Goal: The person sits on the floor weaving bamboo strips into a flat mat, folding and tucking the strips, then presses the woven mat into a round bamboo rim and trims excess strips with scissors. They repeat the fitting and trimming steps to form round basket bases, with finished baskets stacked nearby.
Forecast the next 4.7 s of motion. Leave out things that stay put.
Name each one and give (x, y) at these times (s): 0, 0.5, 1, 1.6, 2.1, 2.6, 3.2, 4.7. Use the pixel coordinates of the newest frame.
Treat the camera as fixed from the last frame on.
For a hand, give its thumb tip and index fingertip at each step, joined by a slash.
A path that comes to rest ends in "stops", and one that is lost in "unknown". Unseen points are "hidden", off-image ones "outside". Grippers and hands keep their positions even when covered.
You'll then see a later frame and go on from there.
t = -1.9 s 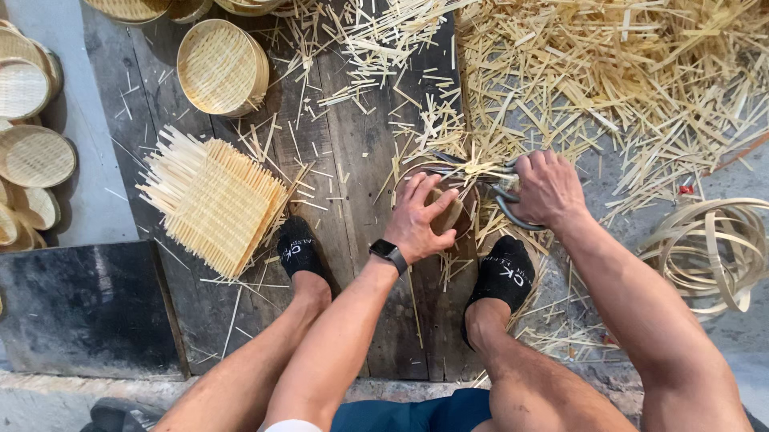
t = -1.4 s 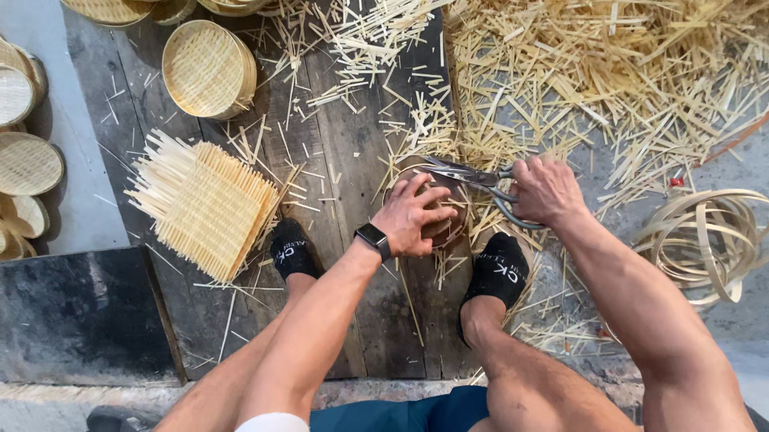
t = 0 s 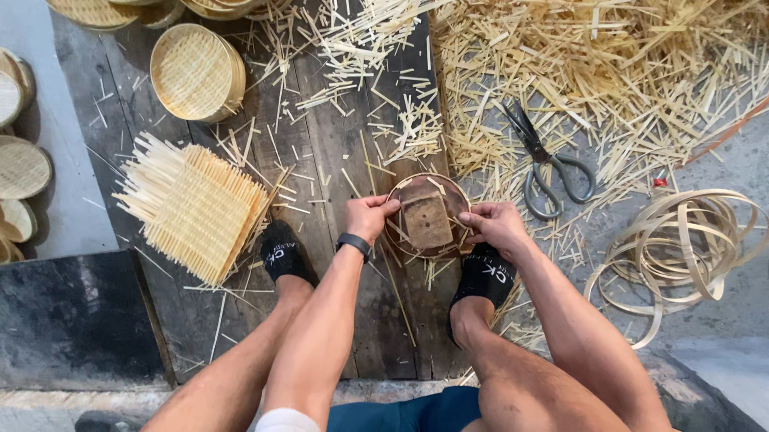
round wooden mold with block handle: (427, 216) (425, 205) (451, 219) (484, 232) (494, 233) (506, 241) (444, 202) hidden
round woven bamboo basket: (428, 216) (425, 207) (428, 203) (385, 202) (302, 117) (193, 70) stops
woven bamboo mat: (198, 210) (198, 210) (198, 210) (198, 210) (198, 210) (198, 210) (198, 210) (402, 196)
left hand: (399, 201)/(395, 196) (409, 232)/(413, 226) (429, 226)/(417, 201) (362, 183)/(348, 172) (328, 172)/(333, 157) (242, 107)/(241, 100) (405, 181)/(409, 186) (373, 215)/(345, 195)
right hand: (458, 213)/(459, 214) (452, 221)/(446, 225) (441, 219)/(459, 196) (510, 231)/(488, 226) (522, 229)/(497, 225) (534, 237)/(511, 228) (482, 205)/(457, 200) (450, 192)/(455, 176)

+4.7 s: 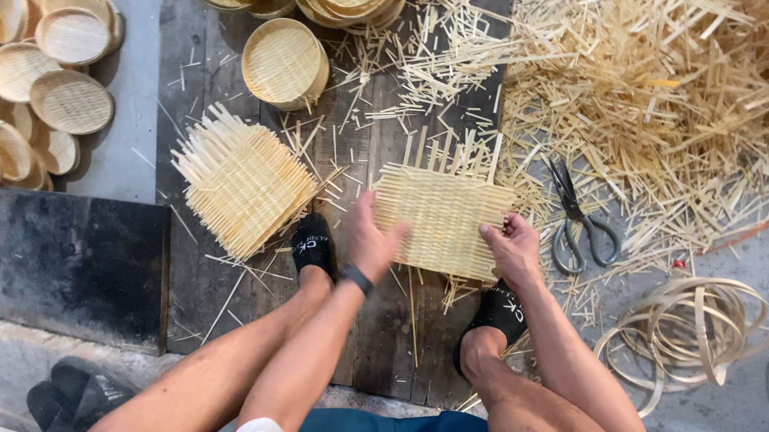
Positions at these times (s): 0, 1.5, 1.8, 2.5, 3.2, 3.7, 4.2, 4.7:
thin bamboo rim hoop: hidden hidden (726, 330) (490, 336) (443, 234) (441, 240) (436, 227) (435, 220)
left hand: (408, 230)/(386, 205) (405, 259)/(405, 258) (473, 303)/(472, 295) (444, 186)/(441, 253) (389, 177)/(398, 193) (400, 183)/(390, 207) (386, 181)/(390, 201) (407, 188)/(401, 198)
right hand: (482, 227)/(490, 214) (593, 253)/(621, 243) (707, 338)/(714, 335) (465, 276)/(463, 257) (511, 182)/(484, 201) (494, 190)/(497, 224) (503, 201)/(489, 211) (491, 200)/(485, 193)

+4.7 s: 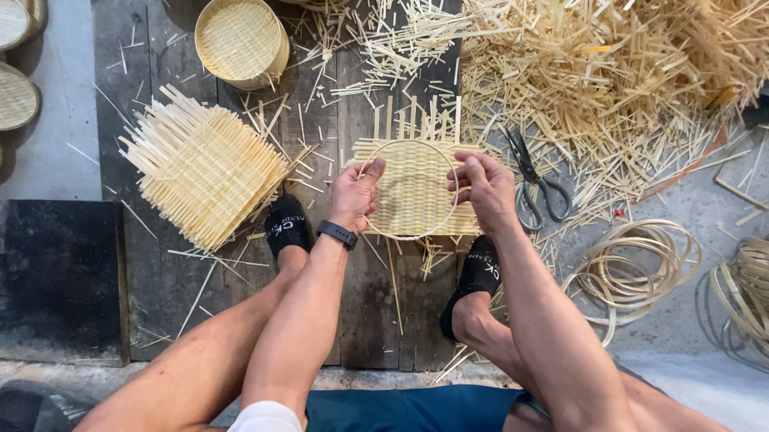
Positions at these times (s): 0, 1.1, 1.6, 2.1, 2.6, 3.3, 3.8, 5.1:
black metal scissors: (532, 179) (532, 179) (532, 179) (532, 179) (532, 179) (532, 179) (532, 179) (490, 214)
round wooden mold with block handle: hidden hidden hidden hidden hidden hidden (428, 167) (432, 192)
woven bamboo mat: (413, 187) (413, 187) (413, 185) (412, 180) (423, 161) (421, 175) (439, 181) (450, 173)
thin bamboo rim hoop: (408, 190) (411, 188) (415, 188) (417, 189) (423, 191) (416, 192) hidden (428, 194)
left hand: (379, 161)/(372, 173) (375, 181)/(368, 177) (376, 179)/(370, 178) (389, 161)/(383, 154) (415, 149)/(413, 147) (413, 144)/(409, 145) (407, 205)/(416, 195) (446, 214)/(420, 166)
right hand: (459, 165)/(452, 160) (453, 178)/(456, 174) (456, 178)/(460, 175) (409, 221)/(423, 170) (395, 235)/(396, 186) (438, 134)/(436, 132) (565, 198)/(571, 200) (489, 234)/(510, 230)

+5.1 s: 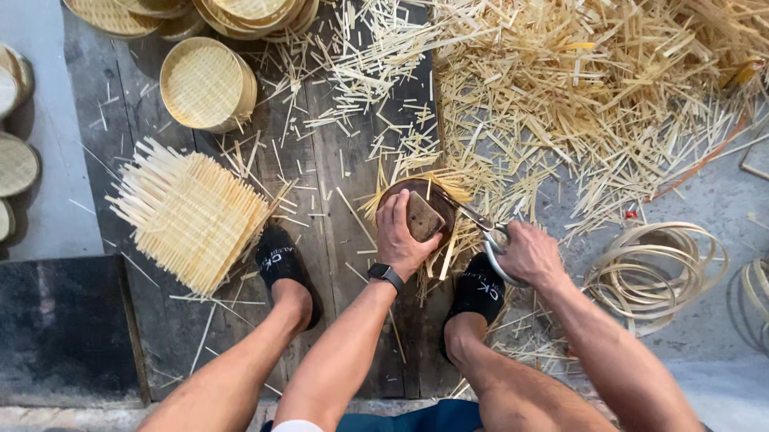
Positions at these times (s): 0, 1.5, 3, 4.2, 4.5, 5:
black metal scissors: (487, 228) (483, 213) stops
round wooden mold with block handle: (421, 214) (428, 220) (415, 223) (419, 229) (418, 231) (420, 239)
woven bamboo mat: (421, 212) (423, 221) (413, 220) (417, 227) (415, 229) (417, 234)
thin bamboo rim hoop: (417, 216) (423, 223) (412, 222) (414, 228) stops
left hand: (438, 234)/(404, 189) (443, 244)/(414, 197) (419, 250)/(403, 198) (412, 256)/(417, 203) (404, 256)/(423, 207) (397, 259)/(432, 220)
right hand: (489, 247)/(513, 240) (487, 228)/(517, 206) (493, 220)/(507, 201) (499, 216)/(514, 199) (481, 220)/(499, 198) (484, 224)/(509, 207)

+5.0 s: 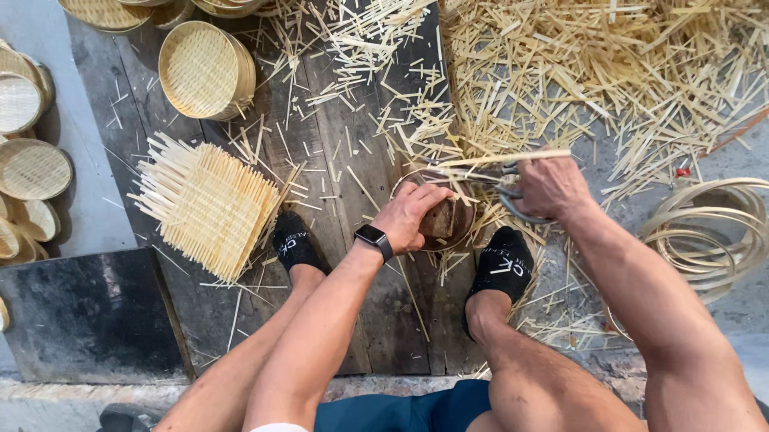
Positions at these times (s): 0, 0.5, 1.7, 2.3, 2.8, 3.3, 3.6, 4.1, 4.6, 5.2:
black metal scissors: (505, 180) (571, 147) stops
round wooden mold with block handle: (437, 215) (443, 212) (443, 212) (436, 196) (443, 198) (477, 211) (516, 198) (525, 205) (556, 216) (520, 208)
woven bamboo mat: (434, 210) (445, 212) (443, 212) (436, 198) (430, 188) (412, 196) (388, 186) (392, 188) (191, 66) (200, 68)
thin bamboo rim hoop: (433, 210) (445, 212) (443, 212) (436, 198) (430, 188) (412, 196) (388, 186) (392, 188) (191, 66) (200, 68)
left hand: (415, 237)/(448, 194) (439, 210)/(420, 174) (410, 221)/(409, 217) (410, 224)/(415, 222) (413, 221)/(407, 215) (375, 185)/(392, 181) (348, 196)/(359, 192) (375, 232)/(389, 213) (234, 105)/(240, 100) (302, 121)/(289, 110)
right hand: (508, 194)/(536, 174) (548, 178)/(578, 159) (480, 214)/(476, 215) (467, 206)/(465, 209) (474, 197)/(478, 188) (502, 196)/(485, 193) (548, 192)/(519, 181) (551, 200)/(529, 191) (578, 210)/(560, 194) (552, 210)/(529, 186)

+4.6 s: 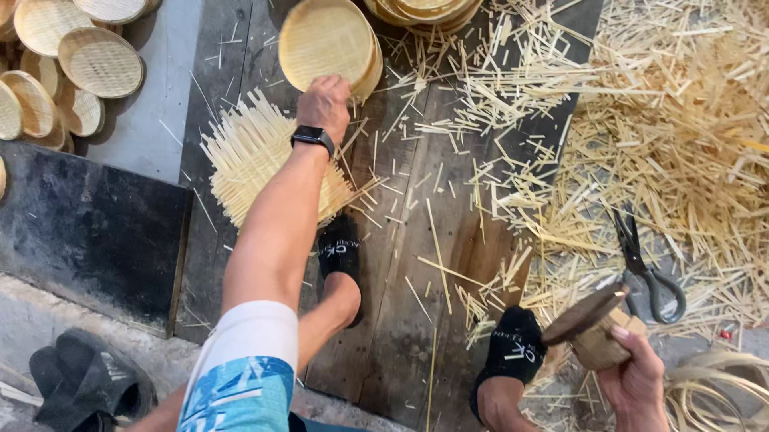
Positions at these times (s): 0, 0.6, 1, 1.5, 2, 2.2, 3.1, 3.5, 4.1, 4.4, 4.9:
round wooden mold with block handle: (594, 324) (568, 305) (490, 254) (479, 254) hidden hidden hidden hidden hidden hidden hidden
woven bamboo mat: (264, 166) (264, 166) (264, 166) (277, 170) (474, 259) (482, 268) stops
thin bamboo rim hoop: hidden hidden hidden hidden hidden hidden hidden (618, 419) (619, 346) (600, 334) (553, 377)
left hand: (340, 95)/(348, 93) (399, 138)/(394, 124) (459, 229)/(457, 218) (304, 208)/(294, 187) (459, 302)/(471, 291) (477, 326)/(481, 301) (392, 229)/(382, 208) (345, 205)/(332, 193) (356, 202)/(341, 184) (515, 280)/(521, 290) (518, 287)/(531, 293)
right hand: (620, 329)/(604, 304) (602, 321)/(584, 288) (523, 263)/(508, 261) (527, 281)/(512, 284) (541, 267)/(524, 260) (516, 273)/(517, 262) (620, 308)/(635, 305) (639, 415)/(642, 430) (663, 377)/(642, 363) (649, 369)/(641, 353) (573, 342)/(594, 319)

